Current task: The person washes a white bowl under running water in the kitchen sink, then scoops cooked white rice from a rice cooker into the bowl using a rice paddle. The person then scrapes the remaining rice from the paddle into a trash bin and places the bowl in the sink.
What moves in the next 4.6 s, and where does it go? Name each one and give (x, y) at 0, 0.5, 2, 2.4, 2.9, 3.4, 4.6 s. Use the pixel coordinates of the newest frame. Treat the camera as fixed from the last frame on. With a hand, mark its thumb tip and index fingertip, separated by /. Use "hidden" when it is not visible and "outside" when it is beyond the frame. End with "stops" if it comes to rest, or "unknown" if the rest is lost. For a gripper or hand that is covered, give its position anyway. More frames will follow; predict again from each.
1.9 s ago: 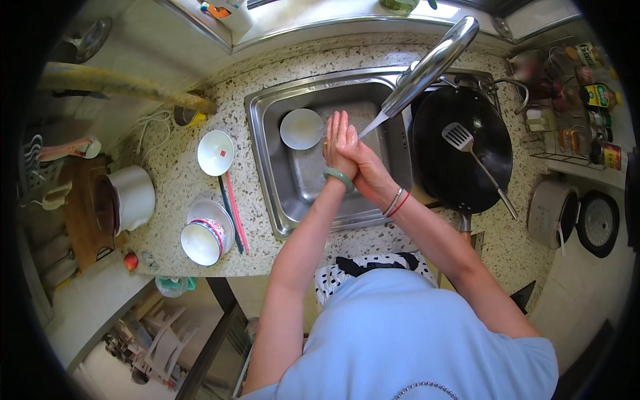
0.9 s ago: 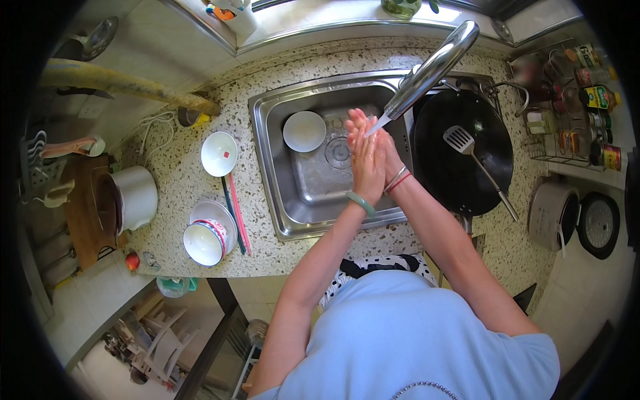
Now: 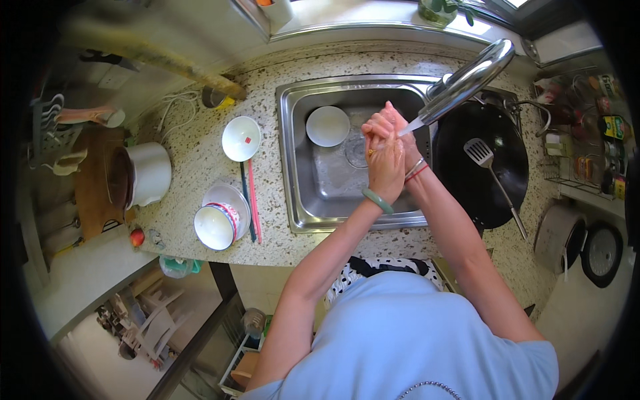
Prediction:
white bowl with red flower pattern: (328, 126) (328, 126) (328, 126) (328, 126) (334, 129) (377, 151) (365, 150)
left hand: (400, 144)/(394, 123) (381, 116)/(373, 101) (396, 167)/(398, 146) (326, 154)/(322, 155) (330, 150)/(326, 144) (363, 155)/(361, 163) (341, 147)/(337, 140)
right hand: (390, 101)/(391, 121) (392, 123)/(370, 120) (390, 134)/(383, 144) (382, 130)/(372, 130) (377, 137)/(374, 136) (394, 170)/(395, 150) (360, 202)/(347, 173)

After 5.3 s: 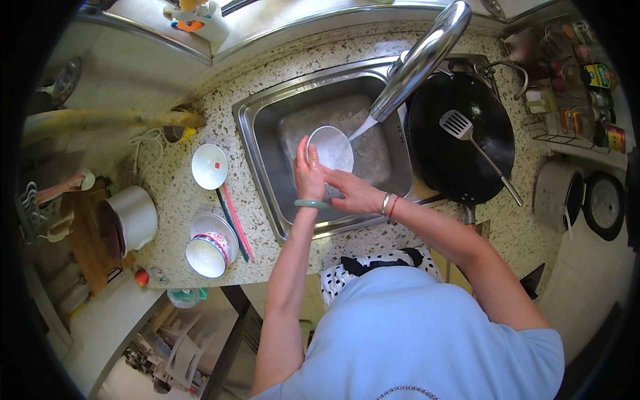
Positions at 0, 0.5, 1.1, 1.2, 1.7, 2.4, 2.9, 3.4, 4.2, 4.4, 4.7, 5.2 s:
white bowl with red flower pattern: (330, 152) (348, 151) (355, 149) (357, 149) (359, 149) (356, 151) (355, 149) (358, 148) (353, 147) (354, 134) (360, 147) (339, 146)
left hand: (313, 147)/(306, 138) (348, 158)/(338, 148) (352, 147)/(345, 143) (347, 142)/(337, 140) (352, 141)/(342, 140) (343, 140)/(339, 142) (341, 136)/(336, 141) (346, 137)/(338, 137) (342, 135)/(336, 138) (350, 145)/(354, 146) (347, 131)/(338, 132) (325, 163)/(328, 134)
right hand: (337, 200)/(318, 174) (367, 163)/(363, 139) (374, 162)/(375, 134) (375, 164)/(375, 137) (376, 162)/(377, 131) (372, 161)/(374, 135) (371, 166)/(374, 135) (372, 163)/(374, 136) (370, 162)/(374, 129) (374, 149)/(381, 118) (375, 161)/(376, 133) (348, 146)/(346, 145)

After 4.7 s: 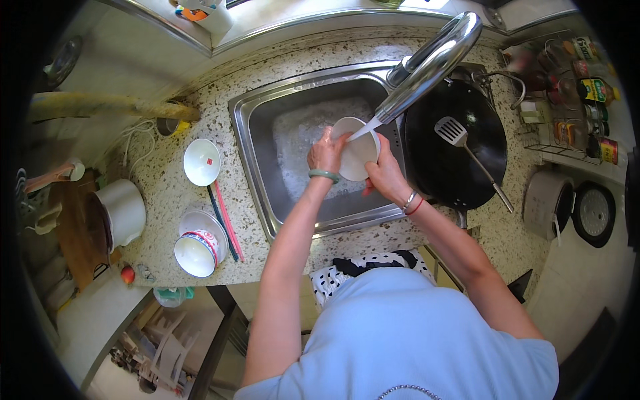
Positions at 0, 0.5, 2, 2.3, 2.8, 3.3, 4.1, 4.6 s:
white bowl with red flower pattern: (356, 149) (335, 148) (351, 149) (350, 152) (331, 143) (327, 152) (345, 138) (344, 161)
left hand: (342, 132)/(332, 133) (319, 164)/(324, 135) (339, 135)/(331, 135) (336, 147)/(333, 139) (309, 135)/(310, 130) (307, 144)/(306, 139) (367, 157)/(348, 135) (340, 124)/(354, 135)
right hand: (370, 163)/(371, 136) (342, 147)/(340, 146) (366, 163)/(364, 143) (366, 146)/(367, 140) (333, 186)/(318, 163) (345, 187)/(324, 166) (346, 155)/(341, 151) (350, 174)/(350, 169)

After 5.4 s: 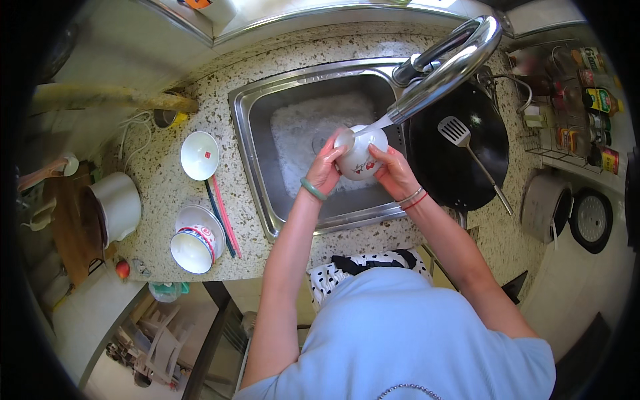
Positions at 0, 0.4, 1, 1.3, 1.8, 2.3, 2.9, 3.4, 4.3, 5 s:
white bowl with red flower pattern: (360, 152) (356, 145) (350, 165) (344, 152) (342, 146) (336, 147) (342, 135) (356, 135) (360, 143) (357, 142)
left hand: (338, 137)/(345, 129) (348, 147)/(339, 134) (365, 129)/(371, 135) (316, 137)/(337, 127) (328, 143)/(327, 137) (318, 140)/(317, 134) (329, 143)/(333, 135) (346, 135)/(345, 138) (347, 134)/(337, 132) (332, 127)/(330, 134)
right hand: (373, 145)/(364, 139) (364, 143)/(357, 138) (356, 166)/(351, 162) (353, 159)/(347, 153) (355, 174)/(345, 164) (360, 168)/(341, 145) (362, 145)/(363, 127) (373, 153)/(379, 124) (375, 159)/(379, 131) (372, 159)/(373, 135)

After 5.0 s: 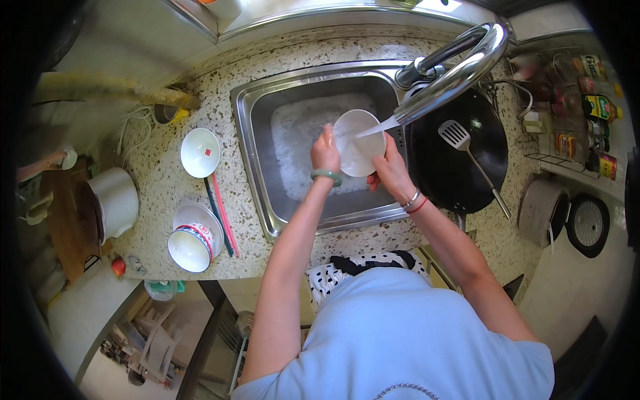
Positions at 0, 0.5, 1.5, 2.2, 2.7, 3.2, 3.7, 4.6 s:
white bowl with red flower pattern: (359, 143) (346, 141) (353, 139) (359, 152) (351, 154) (355, 142) (342, 151) (353, 143)
left hand: (335, 127)/(332, 134) (326, 160)/(335, 129) (351, 130)/(345, 136) (349, 140)/(351, 151) (337, 161)/(339, 148) (341, 135)/(351, 136) (332, 147)/(325, 142) (334, 142)/(335, 138)
right hand: (374, 161)/(375, 137) (350, 144)/(352, 141) (376, 148)/(376, 128) (375, 162)/(381, 139) (370, 151)/(362, 159) (379, 147)/(379, 127) (363, 143)/(364, 137) (340, 188)/(330, 155)

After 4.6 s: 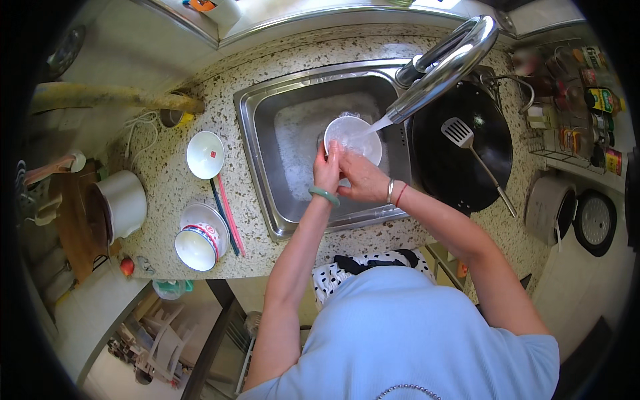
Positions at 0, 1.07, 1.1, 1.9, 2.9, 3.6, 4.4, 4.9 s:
white bowl with red flower pattern: (353, 143) (352, 155) (349, 154) (328, 134) (348, 153) (327, 159) (312, 170) (301, 162)
chrome faucet lever: hidden hidden hidden hidden (455, 79) (433, 69) stops
left hand: (335, 142)/(336, 138) (336, 162)/(338, 154) (336, 162)/(335, 152) (324, 145)/(300, 125) (329, 142)/(330, 156) (336, 174)/(320, 140) (310, 192)/(333, 176) (301, 181)/(324, 165)
right hand: (342, 189)/(331, 156) (372, 142)/(366, 147) (370, 142)/(363, 146) (353, 115)/(342, 116) (440, 84)/(453, 76) (360, 154)/(361, 131) (364, 181)/(363, 159) (368, 185)/(365, 169)

